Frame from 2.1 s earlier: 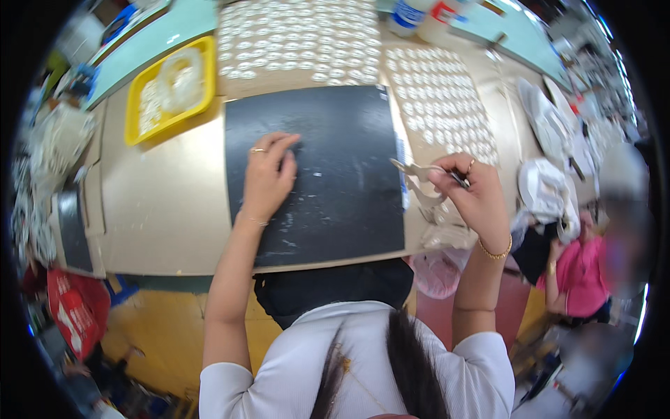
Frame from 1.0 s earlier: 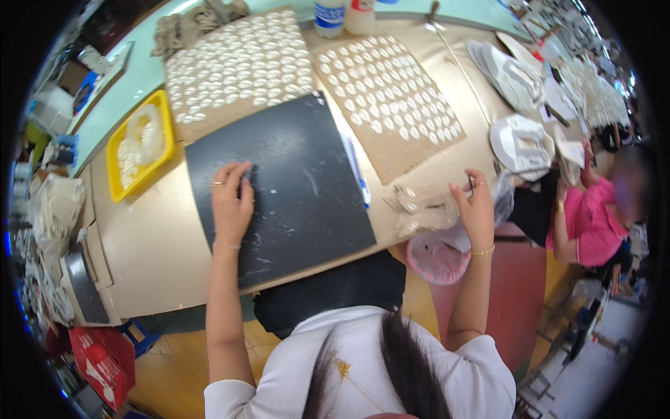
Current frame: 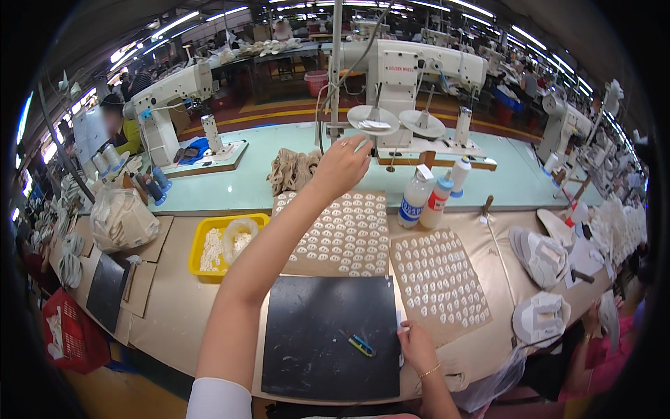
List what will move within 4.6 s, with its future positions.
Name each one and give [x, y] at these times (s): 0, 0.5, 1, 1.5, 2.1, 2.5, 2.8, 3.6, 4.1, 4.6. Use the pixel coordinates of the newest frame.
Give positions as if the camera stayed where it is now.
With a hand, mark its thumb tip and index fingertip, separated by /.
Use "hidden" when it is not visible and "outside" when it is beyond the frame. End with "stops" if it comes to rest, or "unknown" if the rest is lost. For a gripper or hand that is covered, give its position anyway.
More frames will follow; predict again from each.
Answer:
blue and white pen: [400, 340] [399, 340] [438, 337] [374, 356] [383, 342] [382, 354] [377, 355] [371, 349] [373, 349] [380, 358]
small white paper tag: [375, 126] [373, 182] [368, 247] [349, 377] [354, 361] stops
left hand: [367, 161]/[368, 147] [367, 125]/[367, 127] [347, 253]/[355, 246] [334, 386]/[342, 377] [341, 377]/[348, 365] stops
right hand: [396, 332]/[402, 329] [394, 333]/[399, 336] [422, 333]/[419, 322] [366, 348]/[369, 340] [381, 333]/[381, 345] [382, 341]/[387, 354] [361, 348]/[366, 353] [348, 346]/[363, 354] [351, 346]/[365, 353] [356, 356]/[371, 361]

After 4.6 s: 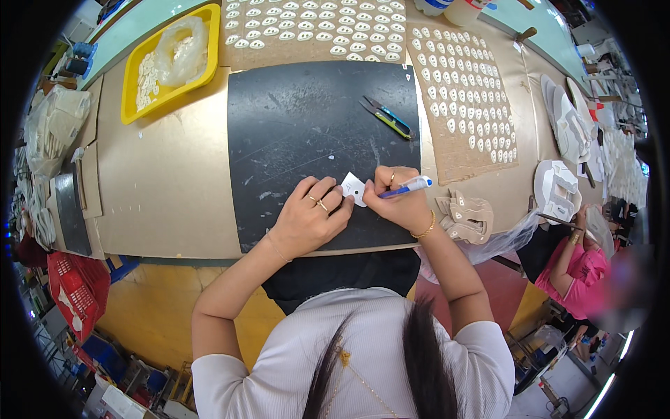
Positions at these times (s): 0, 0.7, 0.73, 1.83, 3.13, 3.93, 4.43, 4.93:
blue and white pen: [401, 190] [416, 170] [421, 167] [427, 128] stops
small white paper tag: [354, 190] [349, 196] [352, 194] [365, 206] [456, 230] [499, 250] [519, 224] [516, 252]
stack of beige shoe pieces with white eyelets: [465, 216] [465, 216] [465, 216] [465, 216] [461, 218] [512, 229] [525, 208] [515, 228]
left hand: [344, 210]/[348, 200] [341, 215]/[345, 194] [340, 212]/[344, 186] [367, 208]/[365, 193] [461, 224]/[458, 204] [507, 224]/[511, 207] [516, 195]/[523, 169] [517, 200]/[513, 182]
right hand: [362, 182]/[384, 191] [374, 171]/[390, 184] [379, 164]/[386, 175] [385, 212]/[383, 203] [459, 233]/[472, 218] [502, 250]/[519, 233] [528, 223]/[542, 207] [524, 247]/[535, 220]

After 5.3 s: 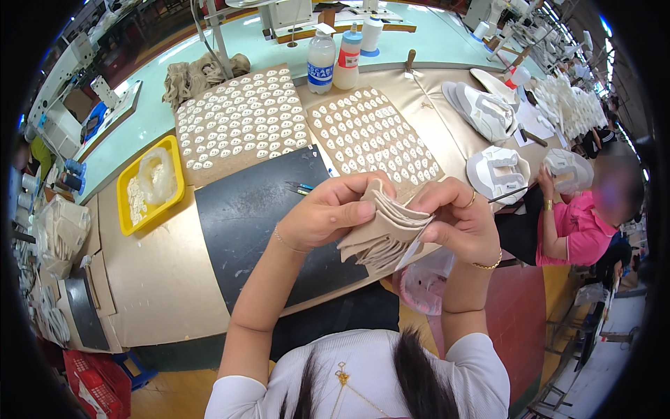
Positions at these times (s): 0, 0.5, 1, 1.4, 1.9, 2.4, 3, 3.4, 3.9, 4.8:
small white paper tag: [411, 249] [394, 212] [372, 200] [357, 217] [361, 244] [337, 237] [299, 244] [286, 255] [278, 274] [258, 256]
stack of beige shoe pieces with white eyelets: [383, 227] [381, 209] [366, 221] [352, 233] [345, 250] [327, 253] [301, 246] [288, 256] [283, 276] [261, 261]
thin rubber band: hidden hidden hidden hidden hidden hidden hidden [313, 235] [328, 228] [306, 241]
left hand: [367, 207]/[388, 194] [363, 187]/[386, 180] [387, 226]/[390, 205] [364, 236]/[372, 221] [341, 272]/[351, 246] [328, 252]/[334, 245] [306, 259]/[321, 228] [297, 260]/[303, 239] [288, 276]/[307, 249] [276, 258]/[282, 243]
right hand: [423, 237]/[417, 209] [398, 203]/[404, 175] [376, 194]/[378, 166] [370, 210]/[369, 197] [340, 237]/[335, 230] [421, 111]/[421, 106] [392, 129]/[389, 124] [320, 235]/[321, 234] [342, 239]/[321, 201] [340, 245]/[337, 249]

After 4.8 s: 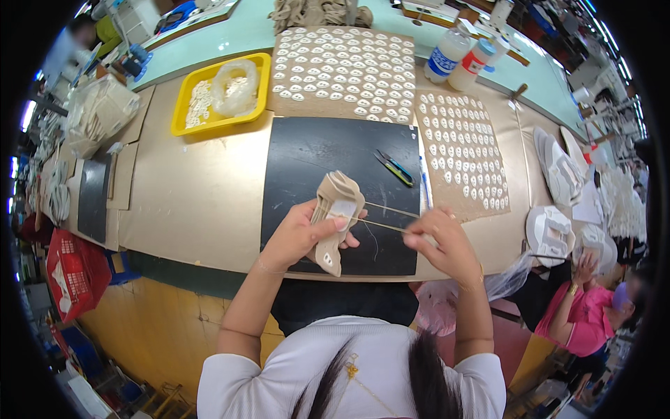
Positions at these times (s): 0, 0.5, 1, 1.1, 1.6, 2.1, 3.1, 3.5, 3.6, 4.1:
small white paper tag: [341, 214] [317, 212] [296, 210] [292, 209] [156, 188] stops
stack of beige shoe pieces with white eyelets: [337, 220] [360, 214] [329, 226] [287, 220] [165, 202] [160, 199] stops
thin rubber band: [382, 217] [360, 209] [335, 221] [302, 207] hidden hidden hidden hidden hidden hidden
thick bundle of beige shoe pieces: [286, 13] [286, 13] [286, 13] [286, 13] [286, 13] [286, 13] [287, 0] [281, 61] [303, 113] [352, 223]
left hand: [346, 221]/[354, 208] [365, 223]/[359, 190] [339, 236]/[328, 194] [296, 213]/[297, 192] [160, 194]/[159, 191] [148, 184]/[134, 186] outside [245, 59]/[295, 47] [263, 101]/[319, 96] [353, 229]/[361, 209]
right hand: [413, 235]/[406, 237] [421, 202]/[423, 161] [364, 241]/[378, 201] [371, 238]/[384, 202] [346, 238]/[346, 227] [340, 237]/[339, 231] [322, 238]/[322, 235] [350, 205]/[349, 202] [368, 190]/[367, 185] [367, 221]/[364, 212]

